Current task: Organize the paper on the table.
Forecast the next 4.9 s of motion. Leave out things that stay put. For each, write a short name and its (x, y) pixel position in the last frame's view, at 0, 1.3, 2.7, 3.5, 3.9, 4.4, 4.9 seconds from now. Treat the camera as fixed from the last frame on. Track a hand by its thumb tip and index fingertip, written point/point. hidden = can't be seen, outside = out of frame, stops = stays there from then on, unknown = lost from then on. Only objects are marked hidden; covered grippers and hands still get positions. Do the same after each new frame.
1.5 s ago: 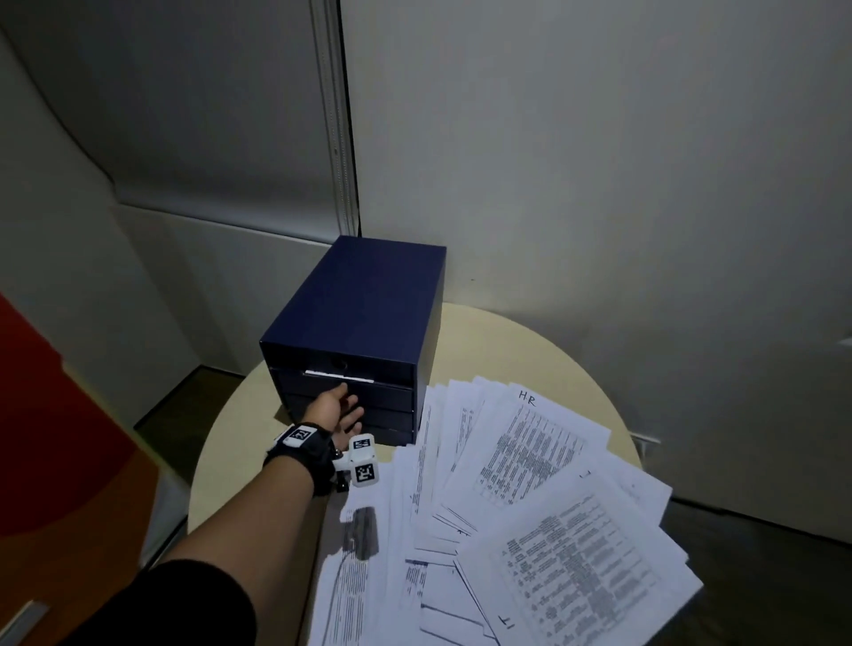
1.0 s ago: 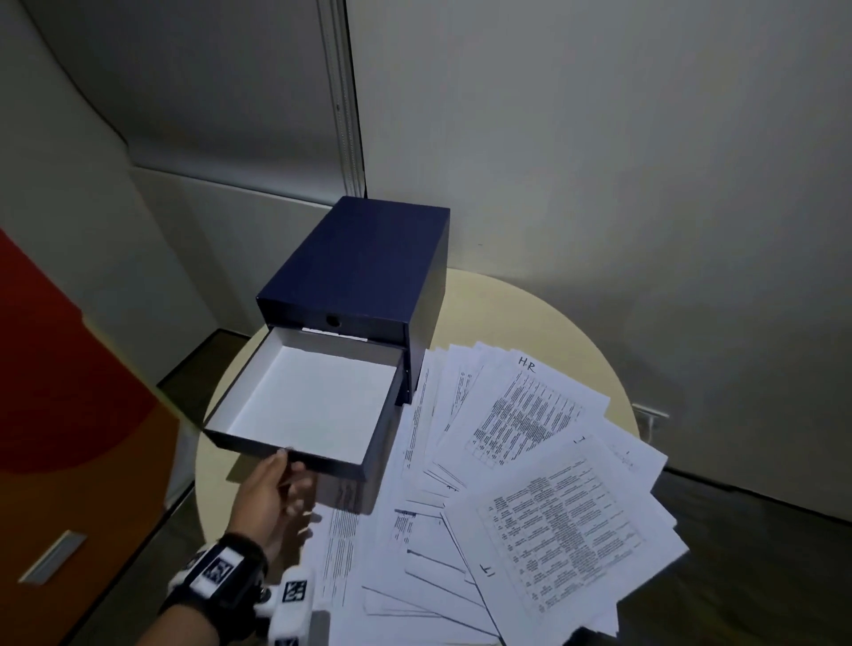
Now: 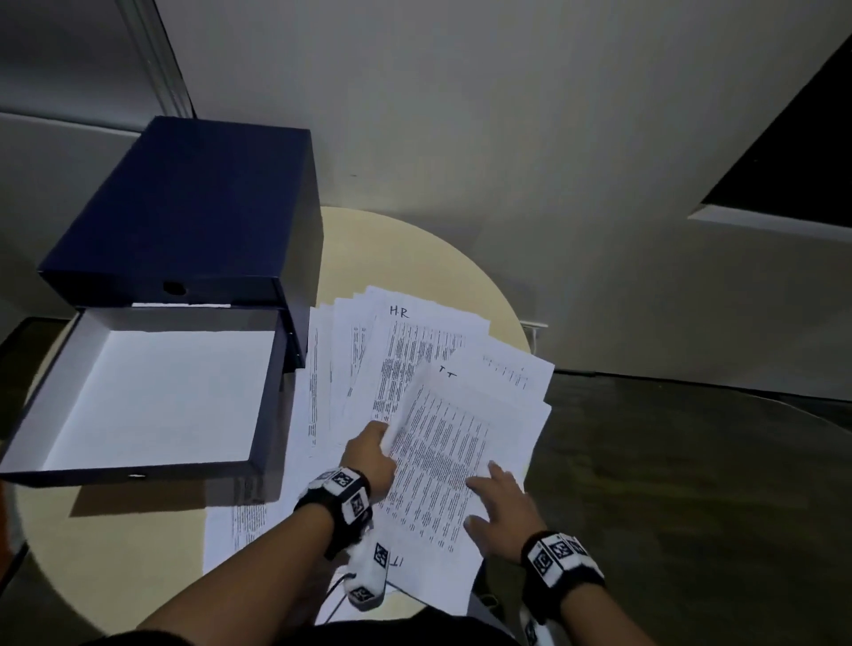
stack of printed white papers: (419, 453) (416, 437) (422, 426) (413, 450) (404, 449) (404, 441) (407, 448)
left hand: (389, 457)/(391, 436) (326, 457)/(330, 451) (315, 307)/(292, 333) (365, 471)/(334, 479) (330, 453)/(303, 487) (335, 468)/(320, 464) (350, 459)/(352, 448)
right hand: (468, 520)/(467, 479) (469, 470)/(478, 485) (464, 467)/(490, 472) (481, 475)/(476, 464) (554, 414)/(549, 402) (471, 467)/(467, 463) (443, 498)/(449, 492)

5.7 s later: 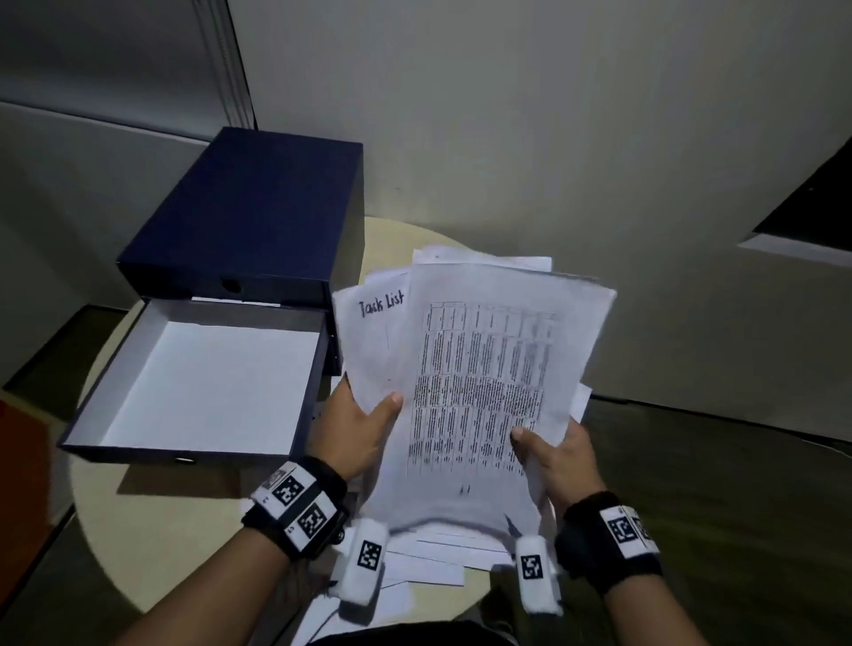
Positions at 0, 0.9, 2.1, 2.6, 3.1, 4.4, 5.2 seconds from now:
stack of printed white papers: (469, 393) (425, 440) (411, 445) (430, 443) (442, 417) (484, 376) (440, 452)
left hand: (401, 390)/(392, 370) (343, 472)/(335, 472) (344, 471)/(323, 466) (347, 472)/(323, 467) (329, 476)/(306, 476) (412, 415)/(412, 422) (295, 469)/(256, 491)
right hand: (517, 431)/(517, 411) (532, 468)/(565, 470) (668, 466)/(676, 466) (490, 473)/(485, 456) (495, 455)/(495, 429) (511, 434)/(518, 447) (488, 495)/(507, 496)

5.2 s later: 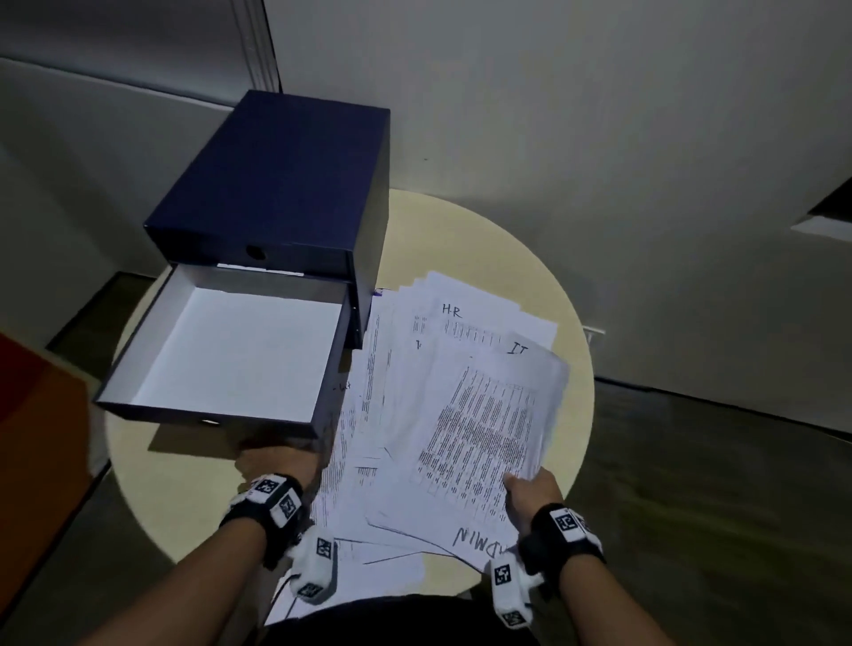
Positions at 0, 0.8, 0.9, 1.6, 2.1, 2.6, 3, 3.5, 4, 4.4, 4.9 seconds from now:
stack of printed white papers: (459, 429) (465, 434) (466, 434) (479, 429) (470, 417) (475, 413) (467, 442) (453, 435) (423, 440) (424, 437) (417, 441)
left hand: (316, 438)/(279, 456) (345, 429)/(346, 436) (369, 425)/(360, 448) (395, 389)/(393, 421) (414, 283)/(412, 282) (404, 407)/(401, 346) (387, 440)/(411, 397) (393, 422)/(375, 411) (359, 448)/(337, 472) stops
right hand: (505, 474)/(525, 476) (523, 481)/(542, 485) (521, 479)/(540, 483) (517, 477)/(550, 480) (520, 477)/(549, 480) (550, 508)/(554, 491) (515, 472)/(545, 472) (497, 471)/(501, 447) (514, 431)/(543, 423) (546, 434)/(550, 441) (664, 407)/(660, 402)

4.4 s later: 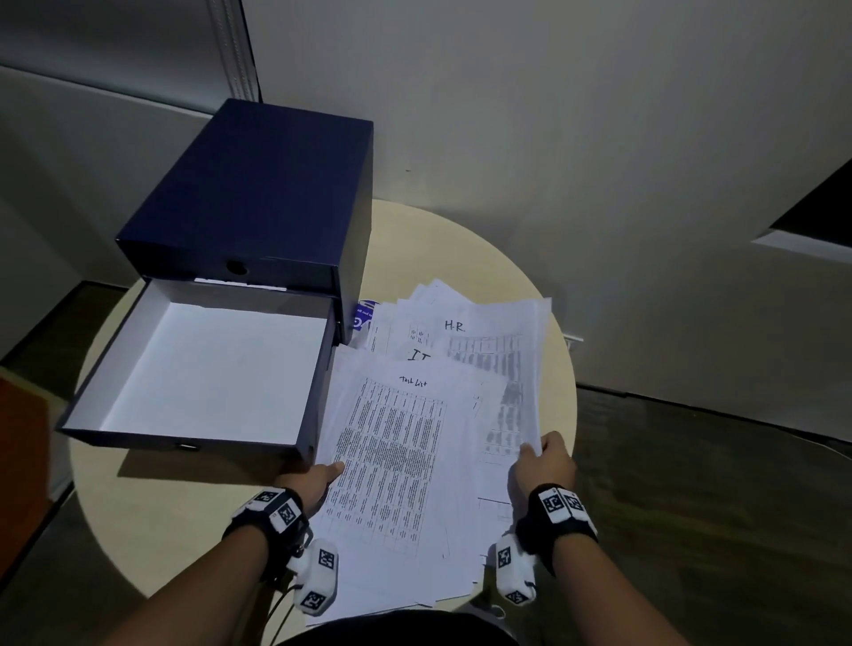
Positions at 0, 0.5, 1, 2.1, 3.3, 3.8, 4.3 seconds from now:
stack of printed white papers: (410, 453) (404, 458) (410, 453) (415, 439) (417, 439) (437, 434) (429, 453)
left hand: (348, 465)/(319, 490) (343, 467)/(320, 492) (346, 467)/(326, 492) (342, 470)/(319, 492) (340, 470)/(323, 493) (353, 453)/(336, 471) (394, 460)/(353, 435)
right hand: (532, 447)/(536, 454) (645, 419)/(641, 414) (606, 380)/(601, 371) (502, 437)/(516, 433) (629, 395)/(627, 391) (520, 436)/(523, 423) (469, 491)/(488, 480)

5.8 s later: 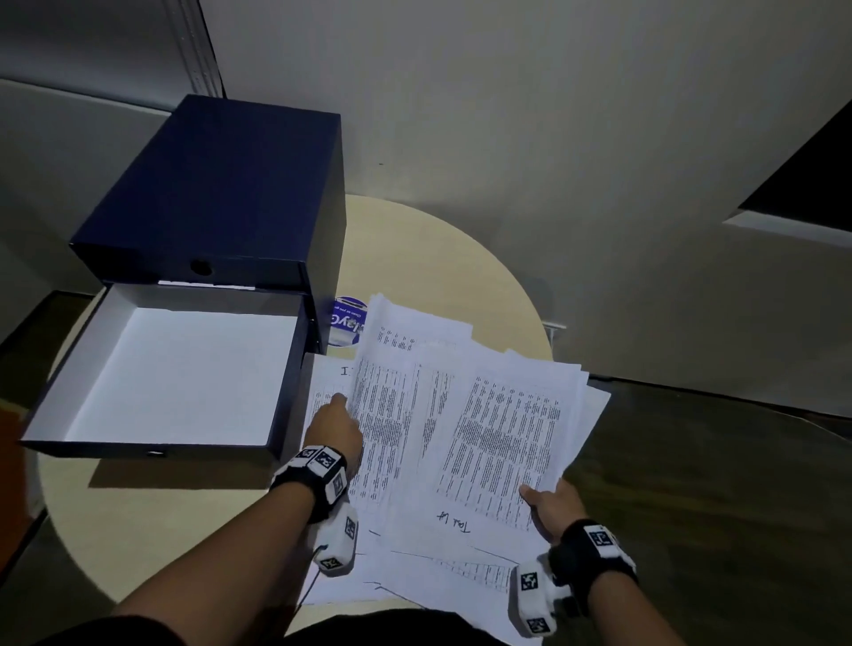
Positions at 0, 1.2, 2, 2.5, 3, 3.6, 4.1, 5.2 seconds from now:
stack of printed white papers: (459, 446) (443, 459) (463, 467) (500, 452) (453, 447) (438, 454) (470, 355) (459, 347)
left hand: (348, 423)/(344, 416) (379, 452)/(369, 420) (368, 449)/(326, 407) (342, 431)/(335, 364) (369, 333)/(359, 299) (389, 454)/(373, 420) (401, 371)/(391, 346) (373, 355)/(366, 326)
right hand: (518, 482)/(555, 481) (540, 447)/(514, 459) (540, 507)/(555, 505) (554, 495)/(594, 503) (508, 510)/(516, 490) (487, 471)/(500, 452) (511, 410)/(524, 430) (528, 386)/(527, 360)

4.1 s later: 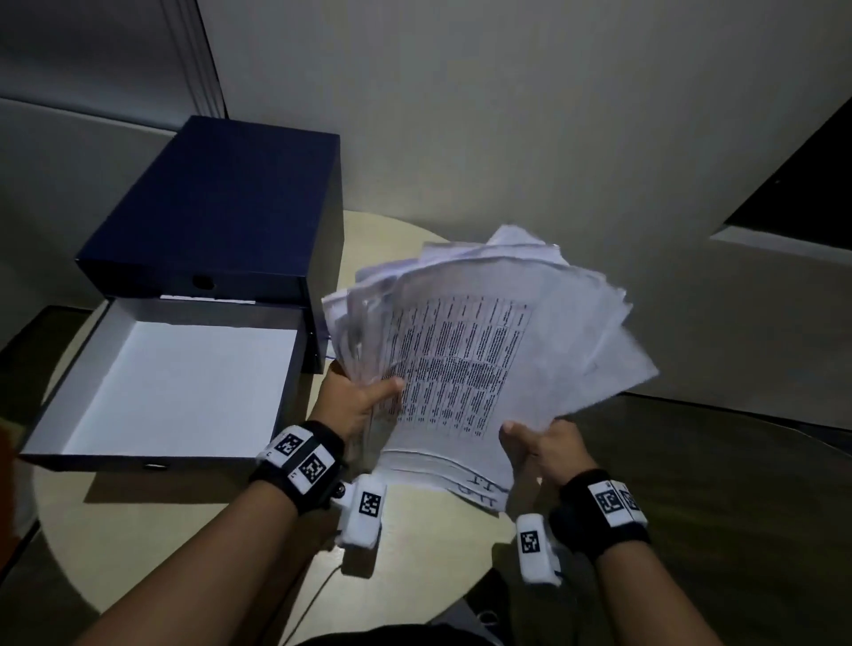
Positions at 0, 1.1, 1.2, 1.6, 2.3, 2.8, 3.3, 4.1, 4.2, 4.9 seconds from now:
stack of printed white papers: (466, 366) (456, 358) (456, 342) (462, 347) (455, 366) (472, 340) (450, 354) (451, 356) (450, 355) (463, 371)
left hand: (399, 383)/(389, 358) (372, 367)/(365, 338) (382, 364)/(371, 331) (389, 340)/(378, 323) (381, 357)/(386, 342) (393, 349)/(383, 320) (373, 325)/(371, 308) (393, 360)/(368, 326) (377, 354)/(366, 327) (431, 317)/(420, 283)
right hand: (507, 421)/(520, 441) (524, 396)/(522, 371) (523, 390)/(524, 370) (510, 385)/(513, 394) (502, 392)/(506, 393) (517, 379)/(518, 385) (510, 379)/(516, 373) (493, 385)/(506, 370) (496, 381)/(506, 380) (498, 372)/(503, 390)

